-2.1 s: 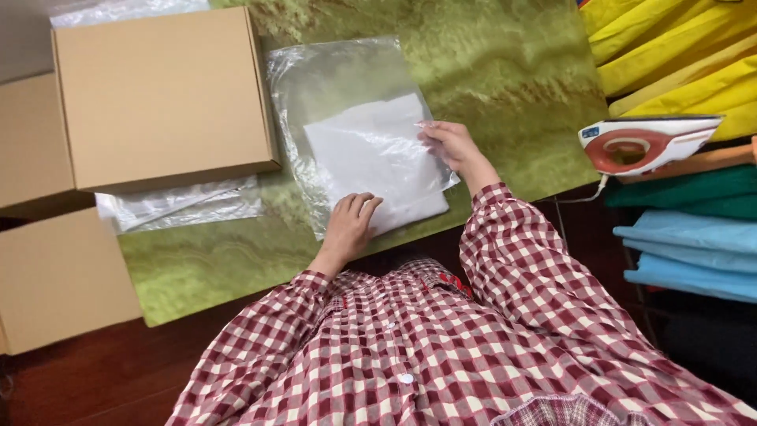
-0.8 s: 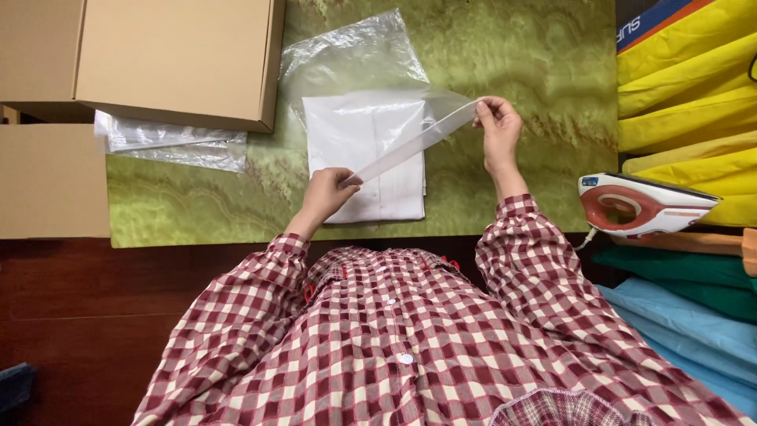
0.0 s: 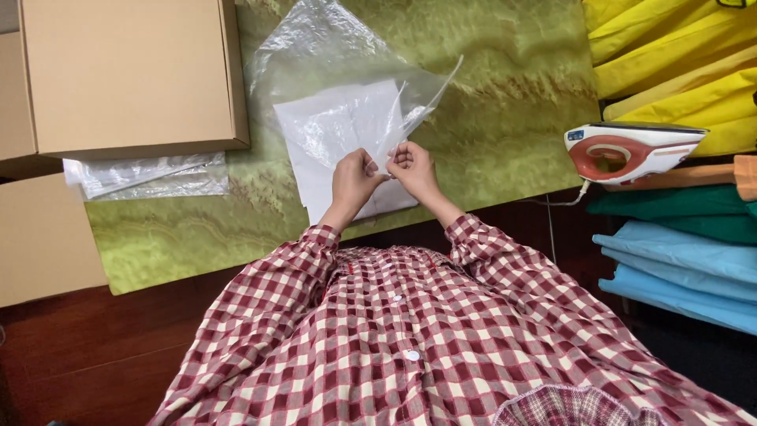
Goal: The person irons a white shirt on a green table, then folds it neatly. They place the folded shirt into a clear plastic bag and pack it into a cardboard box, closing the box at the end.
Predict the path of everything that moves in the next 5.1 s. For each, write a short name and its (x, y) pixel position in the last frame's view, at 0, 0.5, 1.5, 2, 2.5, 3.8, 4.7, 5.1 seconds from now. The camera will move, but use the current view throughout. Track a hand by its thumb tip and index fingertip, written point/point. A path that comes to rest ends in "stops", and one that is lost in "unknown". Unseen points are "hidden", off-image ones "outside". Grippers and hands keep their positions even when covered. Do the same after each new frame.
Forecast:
clear plastic bag: (345, 90) (353, 93) (346, 71) (353, 62) (386, 73) (355, 90) (356, 63) (356, 84)
folded white shirt: (345, 151) (345, 151) (353, 155) (430, 144) (513, 118) (455, 140) (422, 150) (421, 142)
left hand: (386, 179)/(373, 172) (370, 177)/(363, 184) (351, 152)/(354, 148) (354, 151)/(361, 114) (408, 152)/(410, 111) (410, 135)/(409, 94) (382, 177)/(348, 163) (370, 182)/(350, 181)
right hand: (389, 164)/(392, 154) (462, 137)/(462, 136) (382, 146)/(392, 143) (455, 130)/(459, 125) (550, 109)/(540, 81) (444, 98)/(443, 91) (436, 107)/(443, 124) (462, 131)/(467, 112)

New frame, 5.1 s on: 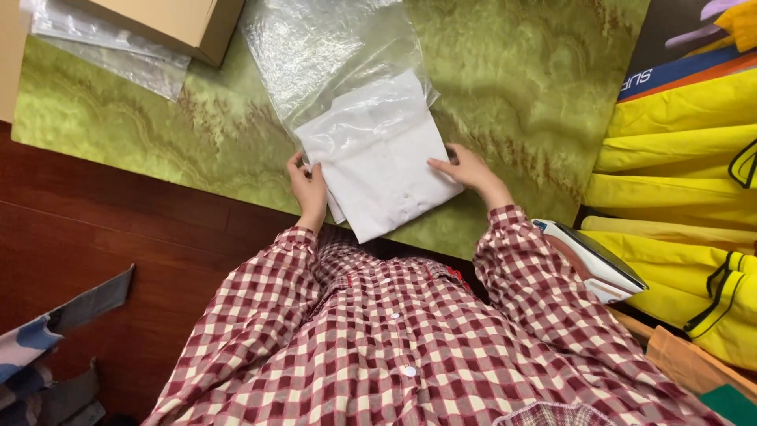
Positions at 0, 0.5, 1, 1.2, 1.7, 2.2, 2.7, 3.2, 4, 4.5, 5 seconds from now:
clear plastic bag: (341, 62) (341, 58) (333, 31) (333, 20) (324, 25) (323, 37) (335, 52) (358, 94) (431, 94) (512, 106) (512, 106)
folded white shirt: (378, 154) (380, 153) (376, 137) (378, 123) (360, 90) (311, 56) (324, 46) (340, 72) (411, 87) (499, 95) (499, 95)
brown cardboard box: (160, 19) (160, 19) (160, 19) (160, 19) (160, 19) (160, 19) (160, 19) (160, 19) (160, 19) outside outside
left hand: (319, 167)/(300, 155) (326, 152)/(313, 151) (338, 139)/(343, 135) (344, 137)/(349, 133) (356, 152)/(362, 145) (359, 159)/(371, 154) (370, 173)/(379, 166) (408, 189)/(417, 180) (256, 67)/(250, 59) outside outside
right hand: (426, 165)/(446, 149) (425, 173)/(420, 172) (395, 170)/(401, 165) (421, 146)/(409, 149) (390, 131)/(390, 124) (344, 93)/(339, 95) (389, 59)/(383, 69) (503, 122)/(496, 119) (499, 159)/(493, 132) (363, 66)/(367, 28) outside/(280, 15)

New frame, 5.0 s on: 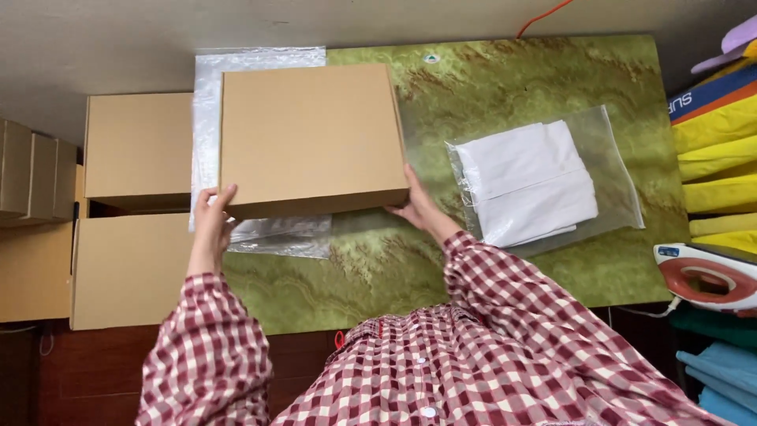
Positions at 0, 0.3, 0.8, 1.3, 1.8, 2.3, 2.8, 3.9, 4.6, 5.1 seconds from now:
clear plastic bag: (542, 182) (542, 182) (542, 182) (542, 182) (542, 182) (542, 182) (613, 163) (438, 203) (439, 213) (464, 237)
folded white shirt: (525, 183) (525, 183) (525, 183) (525, 183) (525, 183) (525, 183) (610, 158) (442, 227) (496, 253) (496, 253)
brown cardboard box: (311, 138) (385, 202) (458, 176) (454, 199) (450, 199) (463, 215) (434, 217) (434, 217) (432, 217) (452, 190)
left hand: (235, 185)/(224, 189) (318, 264)/(290, 243) (418, 233)/(392, 229) (425, 261)/(394, 269) (457, 280)/(449, 282) (273, 232)/(279, 208) (208, 291)/(183, 285) (326, 286)/(269, 309) (314, 296)/(276, 299) (404, 215)/(388, 184)
right hand: (407, 157)/(400, 169) (480, 250)/(475, 237) (545, 214)/(533, 212) (538, 233)/(534, 241) (575, 226)/(557, 226) (535, 238)/(532, 219) (634, 210)/(588, 230) (466, 222)/(468, 204) (493, 158)/(495, 153) (538, 231)/(534, 214)

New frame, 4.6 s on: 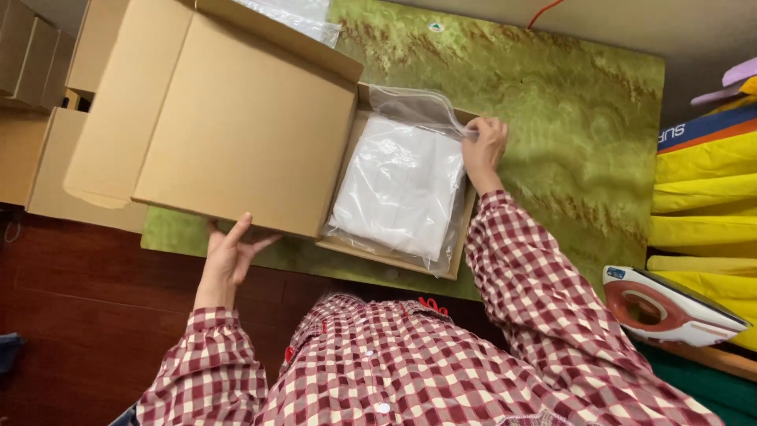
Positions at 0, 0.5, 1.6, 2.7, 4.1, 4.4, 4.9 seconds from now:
clear plastic bag: (402, 180) (418, 206) hidden hidden hidden hidden hidden
brown cardboard box: (396, 183) (426, 166) (418, 157) (419, 143) (362, 228) (260, 224) (122, 200)
left hand: (248, 218)/(216, 217) (351, 158)/(338, 119) (349, 215)/(336, 205) (336, 211)/(348, 162) (280, 290)/(263, 283) (139, 335)/(134, 317) outside/(5, 283)
right hand: (468, 137)/(469, 131) (490, 216)/(489, 198) (487, 224)/(490, 229) (493, 232)/(505, 184) (431, 256)/(442, 253) (286, 270)/(311, 250) (126, 203)/(163, 211)

